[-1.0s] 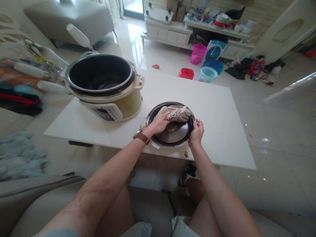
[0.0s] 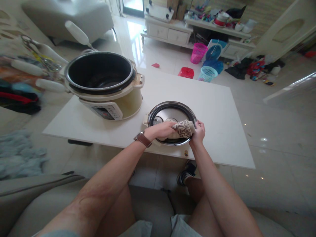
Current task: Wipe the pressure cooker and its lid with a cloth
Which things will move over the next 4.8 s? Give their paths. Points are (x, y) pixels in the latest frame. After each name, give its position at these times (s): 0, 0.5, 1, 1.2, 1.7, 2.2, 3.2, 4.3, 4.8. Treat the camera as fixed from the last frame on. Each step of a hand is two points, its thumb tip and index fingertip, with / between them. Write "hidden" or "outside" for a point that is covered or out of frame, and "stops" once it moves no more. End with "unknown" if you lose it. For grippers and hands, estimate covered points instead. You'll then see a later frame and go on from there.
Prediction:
beige patterned cloth: (183, 129) (158, 96) (176, 116) (180, 120) (172, 102) (170, 117) (167, 110) (185, 120) (176, 116)
left hand: (177, 131)/(182, 131) (160, 104)/(161, 98) (171, 122)/(175, 116) (174, 129)/(180, 123) (162, 112)/(167, 104) (166, 128)/(173, 124) (166, 110)/(167, 105) (182, 130)/(185, 127) (172, 117)/(176, 114)

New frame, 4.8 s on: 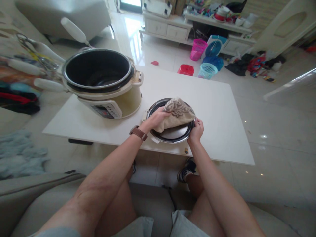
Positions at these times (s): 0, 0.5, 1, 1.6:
left hand: (172, 114)/(176, 111) (170, 121)/(174, 115) (171, 124)/(176, 119) (170, 124)/(176, 120)

